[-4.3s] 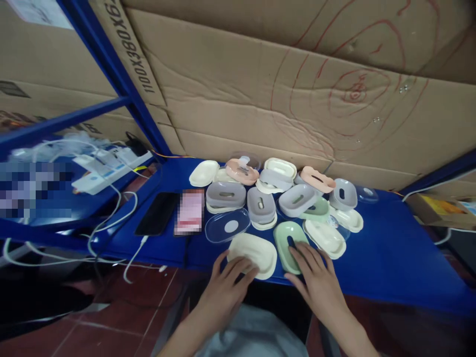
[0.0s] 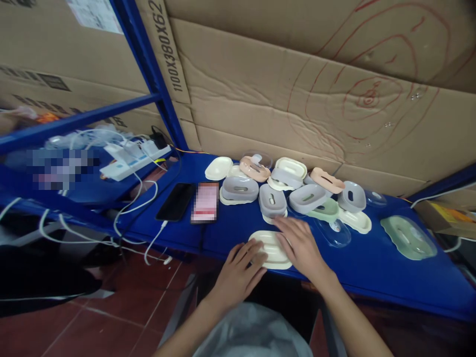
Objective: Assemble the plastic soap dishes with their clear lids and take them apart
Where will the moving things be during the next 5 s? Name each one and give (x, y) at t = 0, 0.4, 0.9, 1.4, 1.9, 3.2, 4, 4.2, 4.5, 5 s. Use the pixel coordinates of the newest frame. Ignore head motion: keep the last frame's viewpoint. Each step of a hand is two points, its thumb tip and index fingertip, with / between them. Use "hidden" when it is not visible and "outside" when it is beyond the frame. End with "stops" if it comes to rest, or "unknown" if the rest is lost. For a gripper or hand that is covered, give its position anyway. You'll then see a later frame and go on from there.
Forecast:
cream soap dish base: (270, 249) (261, 245) (264, 262) (268, 264) hidden hidden hidden hidden hidden hidden
gray slotted soap tray: (273, 201) (275, 205) (264, 243) (269, 247) (274, 254) (367, 243) stops
clear plastic lid: (334, 231) (334, 231) (334, 231) (331, 231) (275, 252) (369, 241) stops
green slotted soap tray: (325, 209) (325, 209) (325, 209) (325, 209) (325, 209) (325, 209) (269, 248) (263, 249) (255, 246) (259, 231)
cream soap dish base: (272, 217) (272, 217) (272, 217) (272, 217) (272, 217) (272, 217) (272, 217) (270, 213) (277, 220) (278, 243)
left hand: (261, 267)/(268, 256) (246, 258)/(252, 249) (248, 258)/(252, 245) (252, 261)/(256, 252) (257, 263)/(254, 240) (254, 260)/(261, 255) (255, 266)/(259, 253) (250, 268)/(253, 257) (239, 262)/(243, 253) (244, 251)/(248, 242)
right hand: (276, 237)/(268, 222) (277, 224)/(275, 213) (277, 271)/(267, 257) (324, 237)/(335, 223) (287, 278)/(281, 253) (359, 252)/(367, 232) (285, 268)/(277, 257) (283, 239)/(274, 227) (283, 241)/(280, 229) (293, 257)/(288, 245)

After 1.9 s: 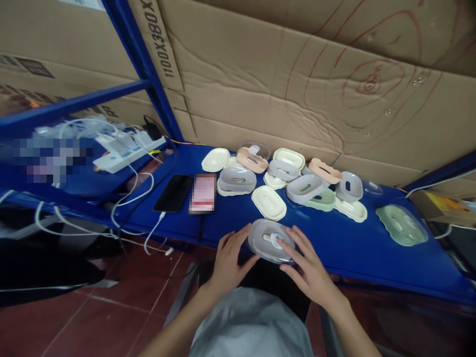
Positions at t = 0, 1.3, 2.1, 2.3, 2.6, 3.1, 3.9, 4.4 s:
gray slotted soap tray: (271, 242) (362, 231) stops
clear plastic lid: (272, 240) (363, 229) stops
green slotted soap tray: (322, 199) (322, 199) (266, 236) (260, 238) (250, 235) (256, 222) (272, 230) (265, 235)
cream soap dish base: (269, 202) (269, 202) (269, 202) (265, 203) (271, 211) (274, 233) hidden hidden
gray slotted soap tray: (306, 187) (306, 187) (306, 187) (306, 187) (306, 187) (306, 187) (319, 206) (278, 219)
left hand: (255, 251)/(252, 229) (252, 248)/(259, 244) (253, 254)/(256, 241) (248, 255)/(251, 245) (237, 250)/(241, 242) (242, 239)/(246, 231) (261, 245)/(263, 238) (258, 244)/(255, 214)
right hand: (284, 264)/(278, 241) (354, 239)/(362, 221) (282, 254)/(275, 245) (281, 228)/(271, 217) (281, 230)/(277, 219) (290, 245)/(285, 234) (302, 223)/(312, 204) (298, 243)/(288, 230)

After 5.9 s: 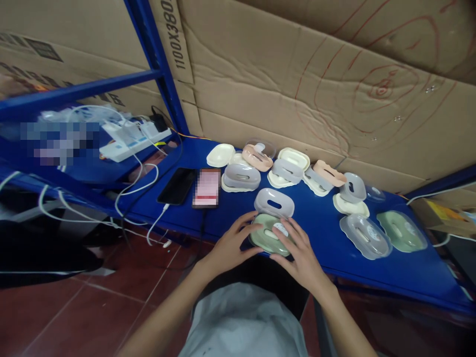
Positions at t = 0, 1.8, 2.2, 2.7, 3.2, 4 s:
green slotted soap tray: (271, 235) (415, 266) (408, 258) stops
clear plastic lid: (273, 232) (417, 264) (410, 257) stops
gray slotted soap tray: (274, 204) (275, 203) (265, 213) (266, 217) (261, 208) (269, 210)
cream soap dish base: (278, 179) (278, 179) (278, 179) (278, 181) (268, 222) (273, 229)
left hand: (261, 249)/(263, 228) (260, 226)/(272, 209) (259, 228)/(262, 223) (260, 231)/(264, 227) (258, 223)/(262, 217) (263, 227)/(268, 221)
right hand: (275, 255)/(272, 230) (393, 262)/(421, 256) (330, 224)/(328, 207) (293, 193)/(284, 183) (290, 196)/(280, 187) (290, 229)/(296, 212)

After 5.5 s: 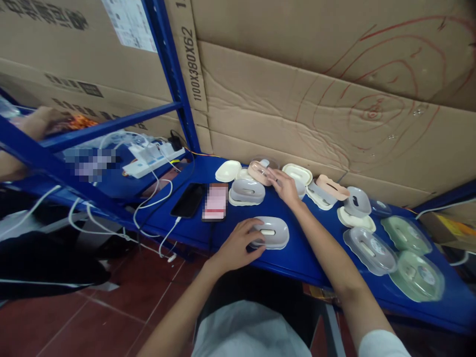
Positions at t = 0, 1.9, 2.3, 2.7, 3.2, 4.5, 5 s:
gray slotted soap tray: (268, 233) hidden (446, 281) (440, 285) stops
clear plastic lid: (263, 168) hidden (448, 278) (441, 282) stops
gray slotted soap tray: (248, 190) (248, 190) (248, 190) (248, 190) (263, 203) (267, 220) (266, 221)
cream soap dish base: (242, 202) (242, 202) (242, 202) (242, 202) (242, 202) (269, 234) (271, 236)
left hand: (263, 247)/(265, 244) (266, 245)/(270, 233) (265, 243)/(268, 236) (263, 240)/(268, 234) (259, 233)/(263, 223) stops

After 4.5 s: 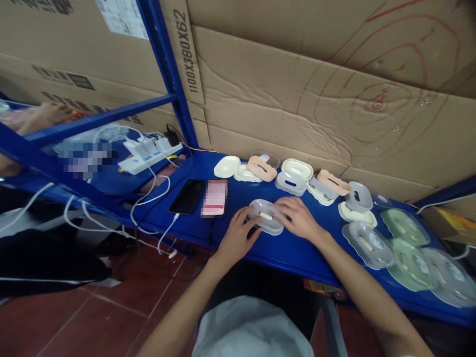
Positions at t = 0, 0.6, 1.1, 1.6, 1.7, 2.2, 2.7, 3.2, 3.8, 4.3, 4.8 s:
gray slotted soap tray: (266, 215) (266, 216) (269, 221) (269, 224) (269, 223) (291, 225) (445, 255) stops
clear plastic lid: (266, 160) (266, 159) (270, 216) (270, 220) (270, 220) (292, 222) (447, 252) stops
peach slotted soap tray: (262, 168) (262, 168) (262, 168) (262, 168) (262, 168) (262, 168) (262, 168) (262, 168) (258, 193) (253, 214) (249, 212)
clear plastic lid: hidden hidden (267, 160) (267, 160) (267, 160) (267, 160) (267, 160) (267, 160) (267, 160) (266, 160) (269, 182)
left hand: (259, 228)/(263, 219) (258, 228)/(263, 221) (260, 231)/(258, 206) (261, 235)/(262, 216) (261, 235)/(262, 217) (263, 237)/(265, 214) (262, 234)/(266, 226) (262, 234)/(266, 228) (257, 229)/(260, 211) (258, 231)/(264, 223) (256, 228)/(260, 219)
right hand: (275, 212)/(270, 204) (275, 159)/(272, 151) (285, 231)/(281, 215) (278, 244)/(273, 225) (278, 245)/(273, 226) (294, 242)/(301, 218) (424, 258)/(475, 255) (328, 214)/(330, 199) (274, 199)/(269, 200) (274, 172)/(273, 157) (274, 184)/(270, 184)

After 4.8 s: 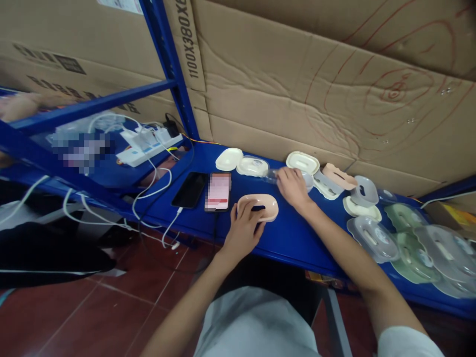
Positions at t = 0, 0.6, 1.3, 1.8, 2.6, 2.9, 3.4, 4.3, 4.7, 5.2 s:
peach slotted soap tray: (257, 207) (255, 203) (256, 202) (255, 202) (253, 200) (253, 200) (278, 225) (279, 228) (278, 226) (274, 216)
clear plastic lid: (275, 177) (296, 208) (296, 208) (296, 208) (296, 208) (296, 208) (296, 208) (281, 224) (279, 223) (274, 212)
cream soap dish base: (303, 163) (303, 163) (302, 162) (307, 187) (280, 233) (279, 233) (278, 240) hidden hidden hidden
left hand: (262, 223)/(266, 214) (254, 219)/(266, 208) (256, 217)/(265, 209) (258, 218)/(265, 209) (274, 248)/(270, 246) (274, 249)/(270, 246) (271, 243)/(277, 225) (270, 243)/(271, 211) (270, 242)/(273, 214) (267, 229)/(267, 207)
right hand: (280, 179)/(275, 178) (307, 191)/(302, 182) (308, 168)/(312, 155) (316, 199)/(307, 193) (304, 221)/(297, 210) (280, 211)/(270, 200) (296, 245)/(287, 236) (285, 243)/(284, 222) (282, 241)/(277, 221) (297, 202)/(289, 190)

